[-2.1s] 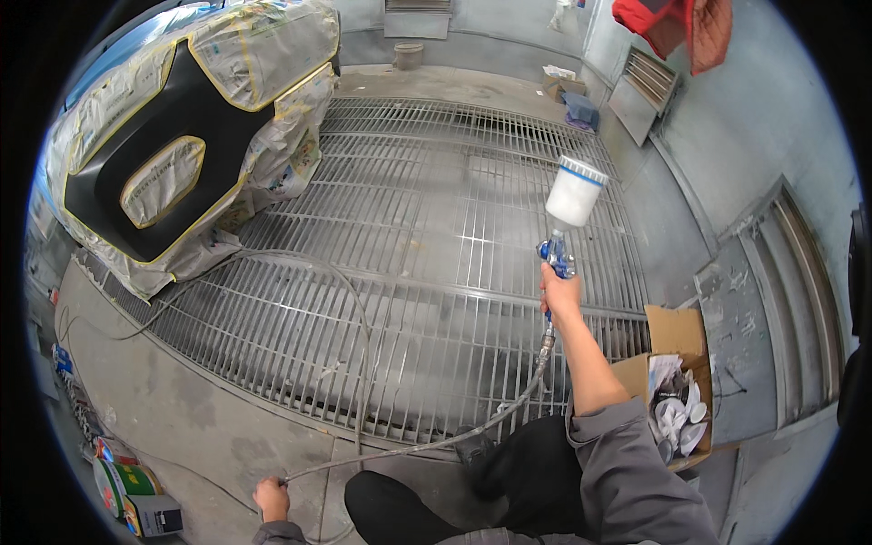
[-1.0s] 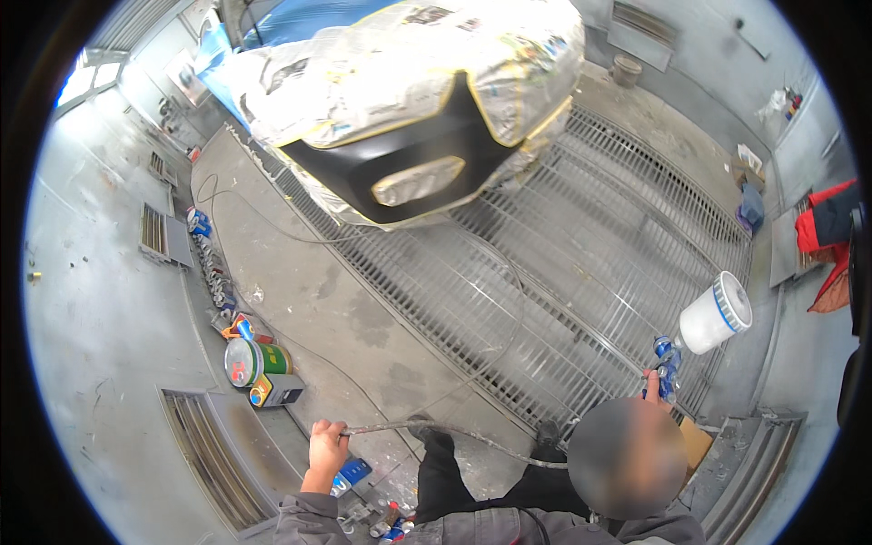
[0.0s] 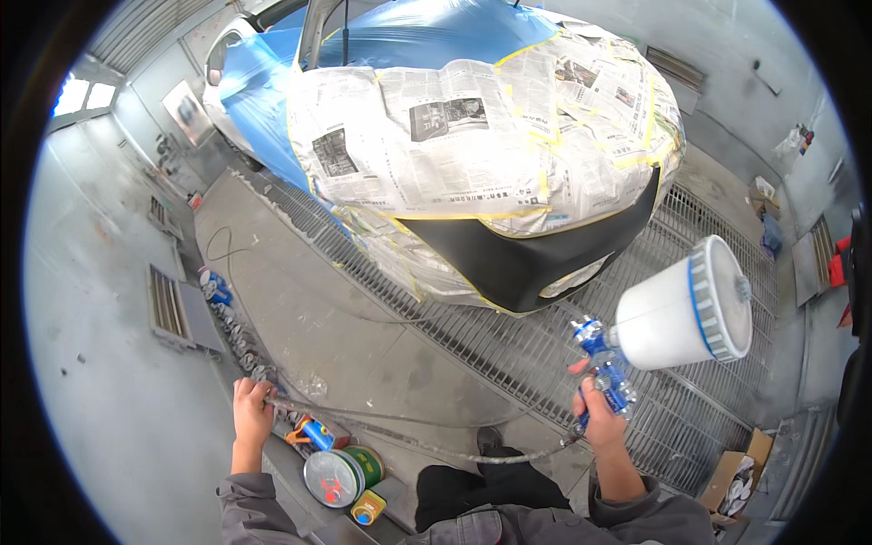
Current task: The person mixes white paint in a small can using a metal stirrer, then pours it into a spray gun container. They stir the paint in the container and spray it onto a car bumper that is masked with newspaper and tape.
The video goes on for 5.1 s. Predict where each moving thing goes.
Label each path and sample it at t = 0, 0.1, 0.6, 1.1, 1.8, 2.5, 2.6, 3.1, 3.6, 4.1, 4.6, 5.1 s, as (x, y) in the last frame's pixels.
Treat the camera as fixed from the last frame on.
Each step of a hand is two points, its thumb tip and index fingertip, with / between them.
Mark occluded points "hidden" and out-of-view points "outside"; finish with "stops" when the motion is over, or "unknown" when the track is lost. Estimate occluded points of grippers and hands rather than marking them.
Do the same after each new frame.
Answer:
blue spray gun with white cup: (638, 335) (604, 326) (555, 375) (530, 400) (473, 349) (476, 341) (476, 342) (470, 343) (489, 341) (457, 280) (440, 326) (446, 326)
long gray air hose: (425, 447) (417, 439) (445, 419) (452, 425) (402, 404) (403, 408) (404, 408) (402, 409) (457, 416) (459, 421) (389, 413) (394, 413)
left hand: (271, 398)/(271, 389) (280, 384)/(277, 376) (369, 360)/(369, 359) (412, 377)/(415, 372) (456, 389)/(451, 387) (455, 383)/(452, 383) (454, 384)/(450, 384) (450, 386)/(445, 387) (416, 390)/(420, 387) (398, 388)/(401, 382) (435, 379)/(428, 376) (439, 377)/(436, 375)
right hand: (586, 380)/(580, 371) (556, 370)/(551, 359) (514, 384)/(515, 379) (497, 401)/(501, 395) (452, 368)/(456, 369) (456, 370)/(463, 364) (457, 368)/(463, 362) (457, 363)/(459, 369) (474, 351)/(481, 350) (457, 308)/(470, 311) (431, 349)/(437, 348) (433, 352)/(441, 350)

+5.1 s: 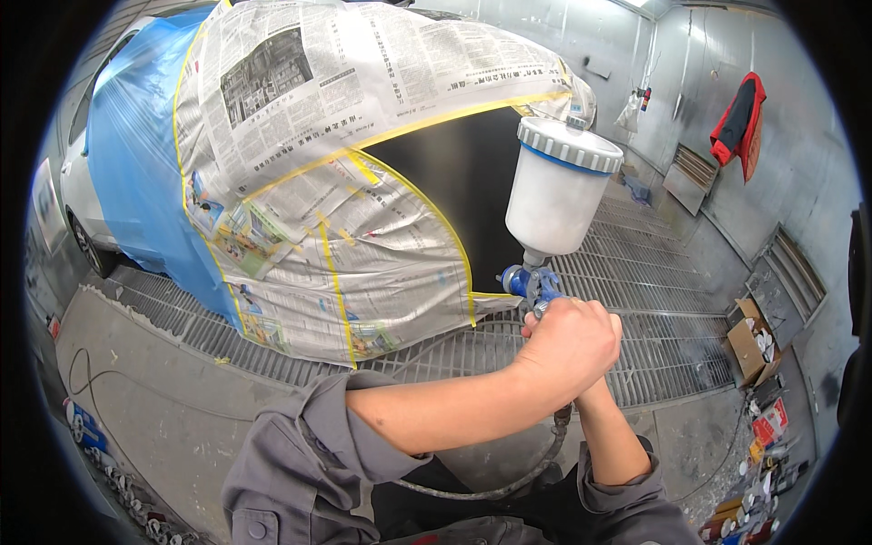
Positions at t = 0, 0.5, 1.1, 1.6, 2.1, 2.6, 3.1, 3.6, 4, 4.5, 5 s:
blue spray gun with white cup: (542, 245) (598, 171) (560, 74) (615, 78) (407, 88) (534, 119) (672, 165) (478, 186) (525, 193) (627, 216) (475, 219)
long gray air hose: (507, 490) (536, 462) (565, 437) (588, 435) (544, 445) (563, 444) (583, 444) (489, 464) (476, 457) (525, 457) (497, 461)
left hand: (576, 339)/(577, 332) (520, 426)/(507, 412) (422, 475)/(414, 466) (440, 481)/(432, 473) (423, 499)/(413, 494) (430, 502)/(419, 496) (444, 494)/(432, 488) (417, 496)/(411, 487) (429, 464)/(421, 446) (401, 488)/(391, 479) (405, 487)/(402, 478)
right hand: (521, 324)/(528, 318) (581, 240)/(578, 245) (560, 111)/(569, 127) (610, 116)/(621, 133) (421, 144)/(446, 153) (533, 173)/(545, 187) (653, 204)/(655, 217) (473, 250)/(480, 261) (509, 254)/(504, 263) (604, 262)/(604, 270) (471, 275)/(476, 267)

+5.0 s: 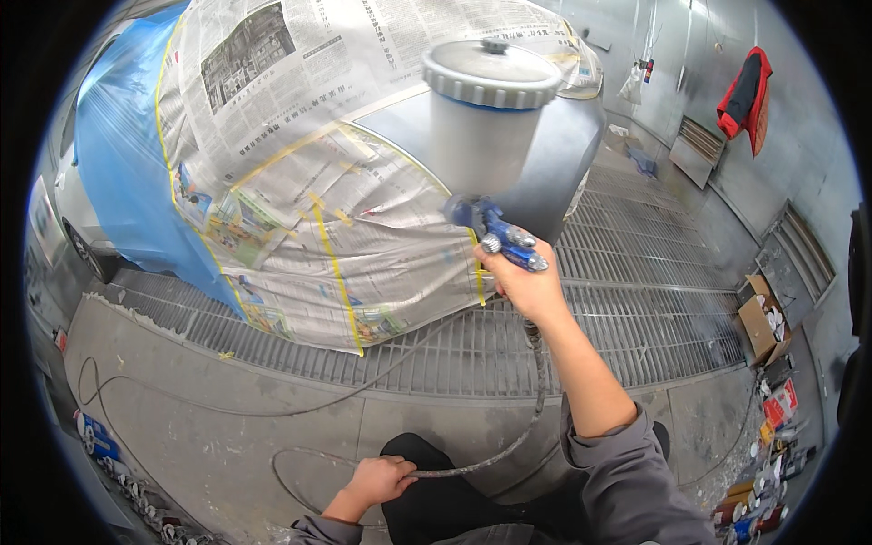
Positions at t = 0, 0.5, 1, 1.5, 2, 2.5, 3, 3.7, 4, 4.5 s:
blue spray gun with white cup: (481, 191) (642, 209) (578, 242) (548, 254) (636, 252) (523, 292) (606, 288) (512, 303) (577, 295) (710, 192)
long gray air hose: (511, 450) (566, 428) (540, 433) (545, 437) (559, 426) (526, 432) (545, 426) (518, 428) (532, 419) (601, 425)
left hand: (417, 481)/(413, 471) (475, 455)/(476, 445) (461, 464)/(464, 457) (479, 461)/(478, 454) (480, 454)/(479, 447) (467, 456)/(463, 454) (475, 450)/(474, 448) (478, 451)/(469, 450) (482, 447)/(477, 446) (485, 466)/(485, 456)
right hand: (479, 253)/(484, 244) (619, 253)/(619, 255) (559, 288)/(566, 280) (537, 299)/(541, 292) (607, 286)/(609, 296) (511, 324)/(517, 317) (579, 311)/(582, 316) (498, 334)/(503, 330) (554, 318)/(557, 323) (689, 228)/(683, 230)

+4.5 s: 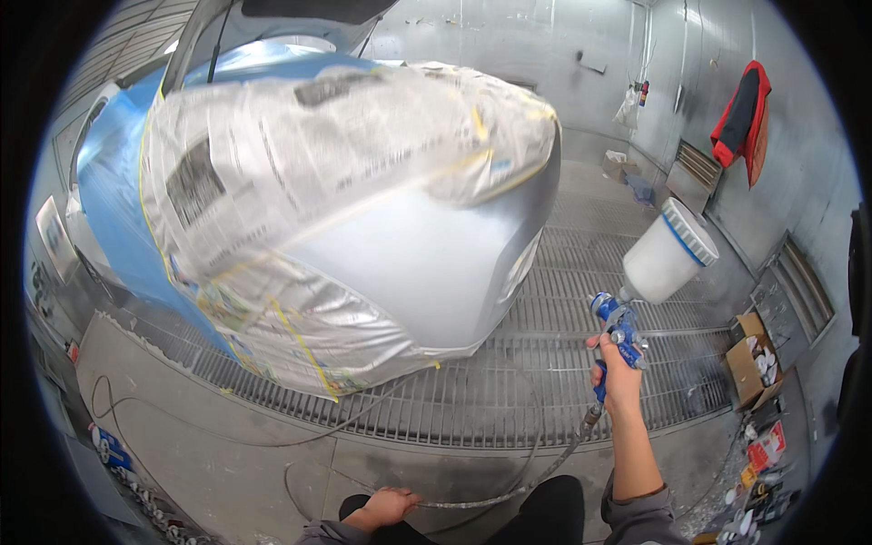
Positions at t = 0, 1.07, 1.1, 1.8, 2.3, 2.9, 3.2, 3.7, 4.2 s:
blue spray gun with white cup: (638, 294) (665, 88) (664, 88) (580, 76) (574, 95) (584, 120) (572, 137) (512, 145) (563, 178)
long gray air hose: (525, 488) (723, 307) (720, 307) (673, 275) (670, 265) (663, 285) (666, 329) (642, 395) (658, 347)
left hand: (414, 510)/(416, 502) (721, 445)/(704, 465) (720, 445)/(703, 464) (715, 388)/(702, 395) (710, 356)/(698, 364) (703, 369)/(692, 378) (708, 407)/(697, 416) (700, 458)/(688, 467) (698, 418)/(689, 427)
right hand: (601, 337)/(596, 337) (682, 118)/(685, 129) (681, 118)/(684, 130) (602, 102)/(604, 110) (600, 119)/(597, 124) (608, 142)/(602, 140) (600, 167)/(593, 166) (552, 191)/(540, 191) (591, 210)/(590, 213)

